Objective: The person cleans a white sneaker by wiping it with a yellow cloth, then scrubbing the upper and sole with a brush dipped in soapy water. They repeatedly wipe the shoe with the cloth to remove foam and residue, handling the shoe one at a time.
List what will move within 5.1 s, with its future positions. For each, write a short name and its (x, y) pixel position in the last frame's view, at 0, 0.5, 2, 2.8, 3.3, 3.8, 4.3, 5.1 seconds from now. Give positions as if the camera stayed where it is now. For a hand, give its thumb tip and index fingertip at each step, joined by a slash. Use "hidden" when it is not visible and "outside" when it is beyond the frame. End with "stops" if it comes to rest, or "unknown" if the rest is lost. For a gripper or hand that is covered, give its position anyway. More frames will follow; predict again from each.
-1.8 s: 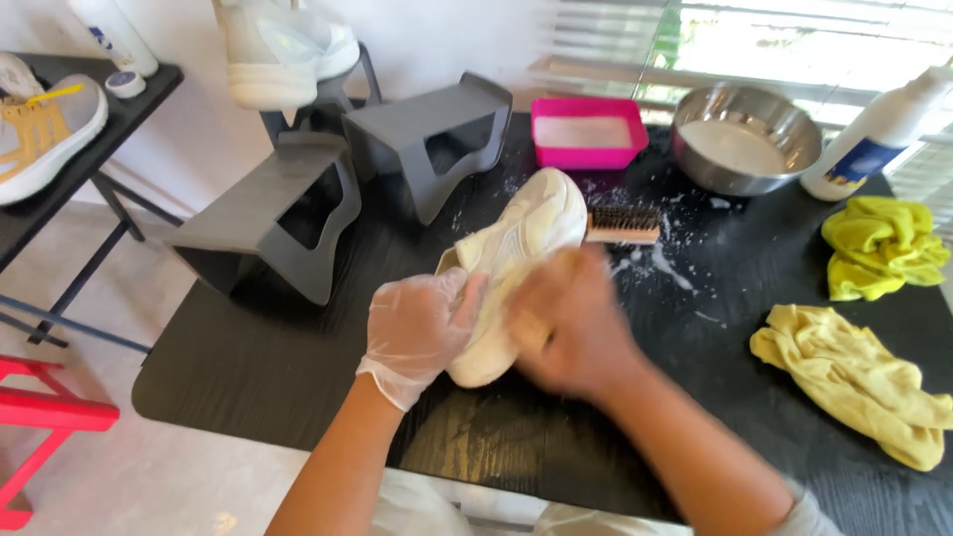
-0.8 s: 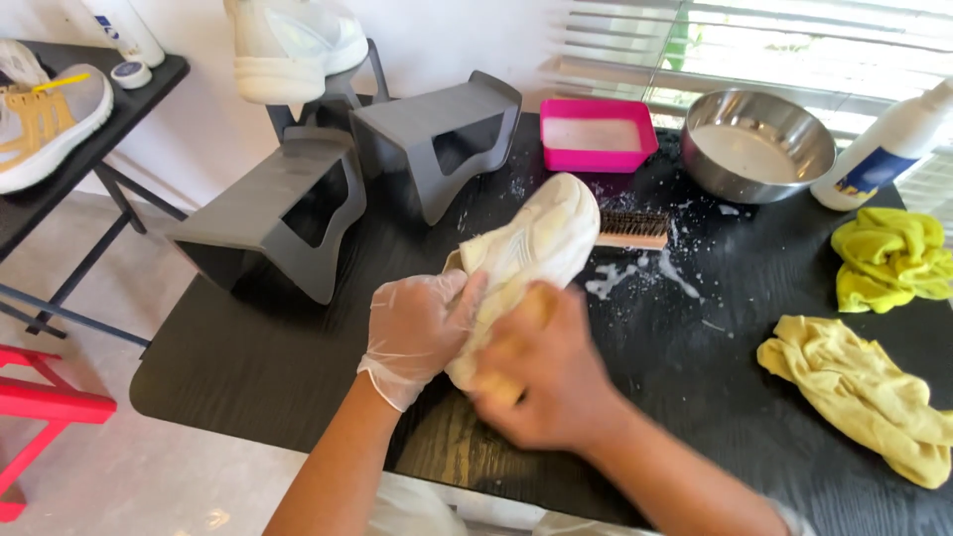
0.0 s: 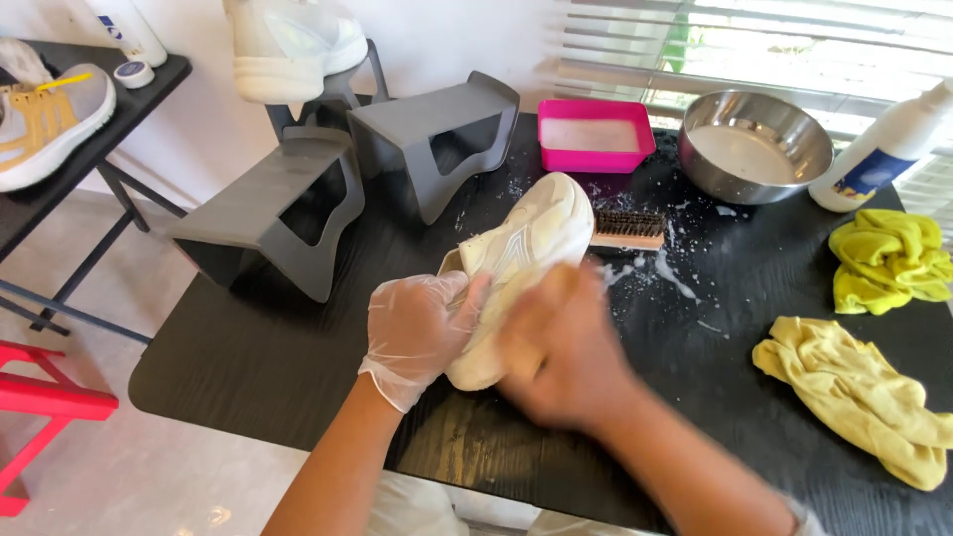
wooden brush with blue bristles: (539, 325) (544, 315) (513, 344) (488, 369) (498, 354) (508, 354) (539, 306) (554, 321)
left hand: (486, 281)/(449, 314) (487, 277)/(454, 311) (498, 281)/(464, 303) (497, 282)/(466, 296) (497, 283)/(471, 299) (489, 276)/(450, 308) (500, 283)/(463, 307) (499, 281)/(463, 307)
right hand: (491, 359)/(501, 340) (499, 344)/(506, 331) (480, 377)/(491, 359) (462, 398)/(472, 382) (462, 389)/(480, 376) (481, 381)/(485, 363) (501, 335)/(509, 324) (503, 349)/(511, 335)

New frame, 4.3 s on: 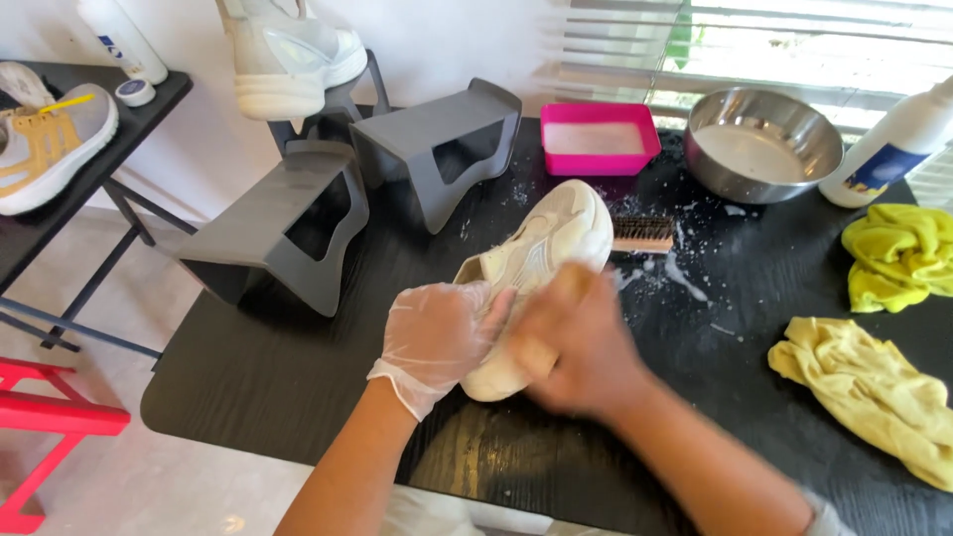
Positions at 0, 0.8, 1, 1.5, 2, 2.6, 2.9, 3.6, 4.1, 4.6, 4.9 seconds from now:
white sneaker: (533, 275) (534, 281) (534, 272) (532, 274) (527, 269) (523, 269) (528, 271) (527, 278) (537, 280) (528, 300) (520, 301)
wooden brush with blue bristles: (551, 320) (566, 336) (537, 342) (564, 303) (553, 319) (505, 343) (491, 370) (581, 331) (579, 338) stops
left hand: (510, 297)/(473, 322) (509, 295)/(473, 323) (510, 294)/(477, 324) (512, 296)/(489, 310) (505, 298)/(483, 301) (508, 301)/(488, 305) (510, 299)/(489, 296) (510, 301)/(473, 325) (520, 306)/(488, 300) (470, 300)/(446, 281) (442, 303)/(441, 293)
right hand: (513, 352)/(521, 339) (516, 367)/(524, 351) (495, 372)/(507, 358) (512, 333)/(523, 320) (499, 357)/(509, 341) (457, 383)/(470, 366) (458, 391)/(469, 378) (550, 328)/(554, 321) stops

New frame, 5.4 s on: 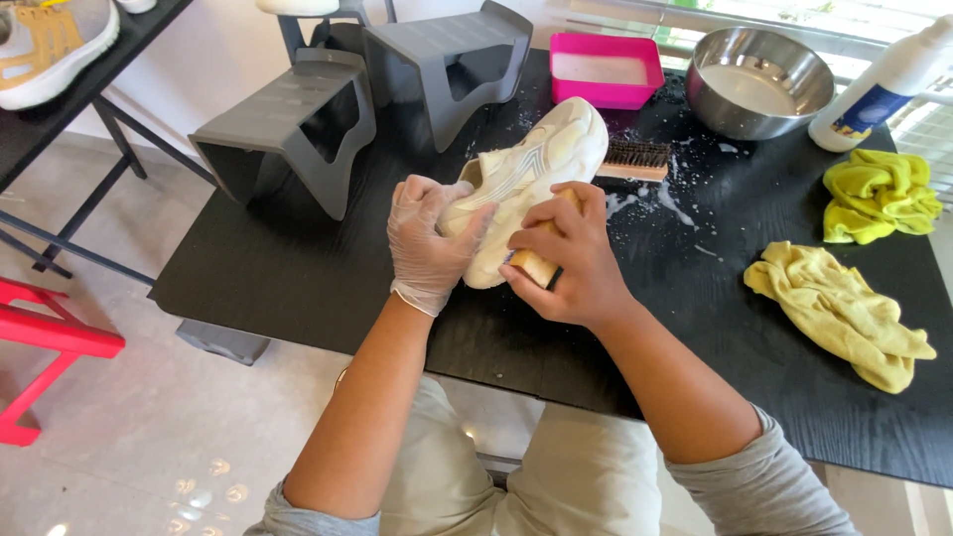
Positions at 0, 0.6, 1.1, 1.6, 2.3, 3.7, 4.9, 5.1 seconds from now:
wooden brush with blue bristles: (543, 246) (574, 207) (550, 231) (533, 236) (523, 241) (574, 190) (660, 176) (674, 221)
right hand: (503, 264)/(520, 248) (532, 213)/(548, 209) (510, 241)/(523, 229) (499, 249)/(511, 233) (485, 263)/(498, 245) (536, 210)/(552, 192) (649, 187)/(669, 160) (656, 238)/(686, 207)

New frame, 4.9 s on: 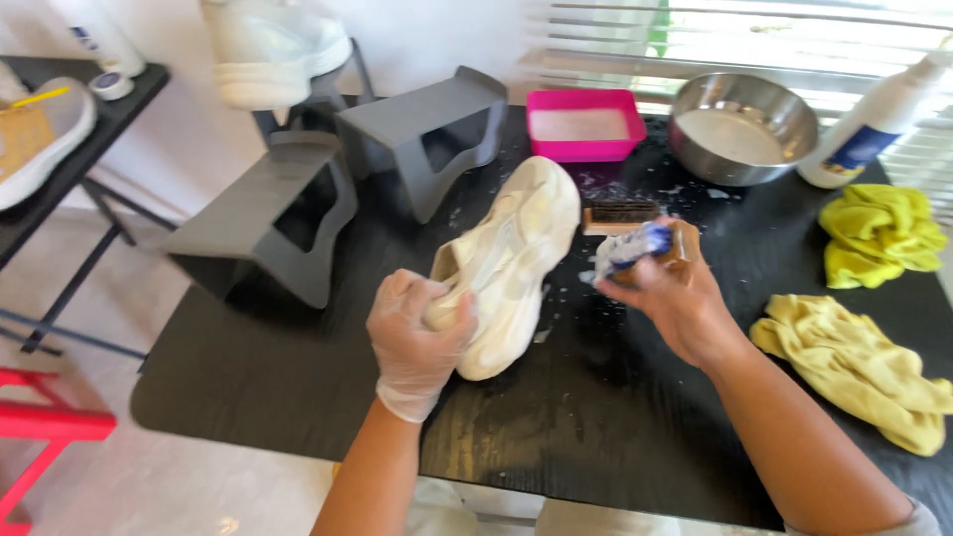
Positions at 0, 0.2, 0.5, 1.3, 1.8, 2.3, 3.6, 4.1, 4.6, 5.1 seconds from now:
white sneaker: (503, 268) (509, 269) (506, 268) (491, 271) (493, 265) (550, 300) (555, 282) (516, 296) (542, 350) (555, 362)
wooden brush with blue bristles: (643, 250) (663, 291) (681, 310) (690, 322) stops
pale yellow cloth: (855, 369) (855, 369) (855, 369) (855, 369) (862, 323) (820, 229) (560, 346) (551, 469) (728, 296) (661, 282)
left hand: (470, 293)/(443, 303) (468, 296)/(445, 303) (460, 299)/(440, 303) (448, 304)/(429, 300) (464, 297)/(432, 295) (448, 311)/(444, 348) (445, 275)/(419, 356) (402, 279)/(399, 357) (430, 331)/(436, 393) (432, 342)/(440, 365)
right hand: (633, 263)/(651, 232) (646, 312)/(674, 275) (659, 330)/(703, 316) (764, 304)/(826, 267) (872, 346)/(885, 322) (903, 249)/(846, 197) (597, 427)/(558, 335) (592, 473)/(594, 422) (797, 268)/(749, 209) (757, 248)/(726, 297)

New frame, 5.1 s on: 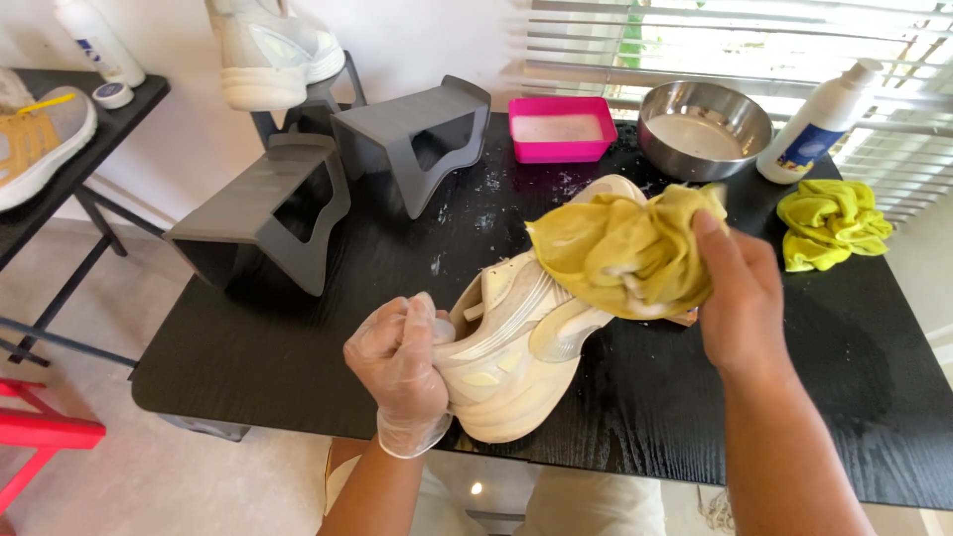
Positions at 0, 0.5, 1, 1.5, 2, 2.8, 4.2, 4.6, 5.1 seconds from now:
white sneaker: (533, 316) (546, 322) (551, 326) (561, 292) (520, 285) (501, 268) (488, 294) stops
pale yellow cloth: (628, 253) (610, 245) (616, 260) (526, 325) (472, 418) (465, 292) (533, 233) (597, 254) (552, 219)
left hand: (423, 302)/(430, 319) (461, 317)/(462, 348) (461, 306)/(456, 372) (439, 284)/(424, 343) (427, 266)/(398, 318) (396, 274)/(401, 319) (408, 277)/(399, 329) stops
right hand: (704, 212)/(681, 257) (593, 324)/(623, 228) (638, 286)/(634, 272) (557, 361)/(537, 337) (510, 428)/(490, 422) (493, 339)/(467, 304) (575, 320)/(516, 229) (606, 243)/(599, 191) (566, 220)/(547, 185)

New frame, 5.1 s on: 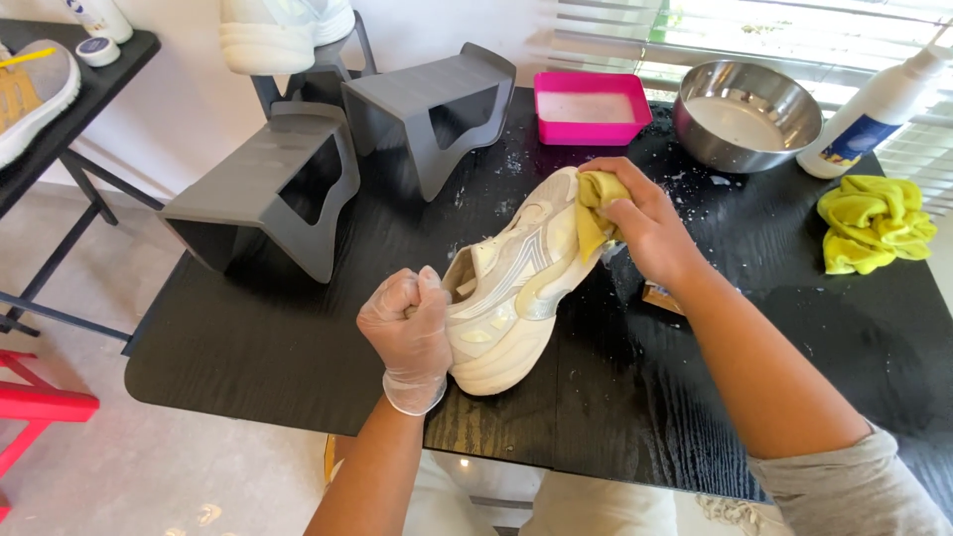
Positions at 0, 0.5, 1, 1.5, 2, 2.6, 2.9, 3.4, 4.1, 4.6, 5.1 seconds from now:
white sneaker: (521, 283) (526, 284) (523, 276) (522, 275) (528, 268) (527, 279) (545, 269) (712, 188) (702, 215) (682, 145) (636, 148)
pale yellow cloth: (599, 211) (589, 243) (479, 451) (596, 185) (517, 333) (636, 384) (827, 241) (866, 195) (866, 195) (866, 195) (918, 195)
left hand: (430, 269)/(424, 324) (439, 268)/(438, 326) (416, 264)/(398, 317) (431, 264)/(426, 319) (424, 266)/(421, 318) (423, 269)/(403, 321) (422, 265)/(427, 318) (535, 141)/(534, 207) (623, 228)/(602, 163) (585, 193)/(571, 133) (549, 202)/(533, 150)
right hand: (609, 212)/(589, 171) (586, 249)/(585, 223) (471, 447)/(457, 421) (580, 189)/(588, 168) (527, 347)/(504, 322) (651, 376)/(653, 337) (875, 193)/(870, 190) (690, 275)/(661, 237) (647, 304)/(653, 257) (797, 211)/(801, 189) (905, 226)/(891, 242)

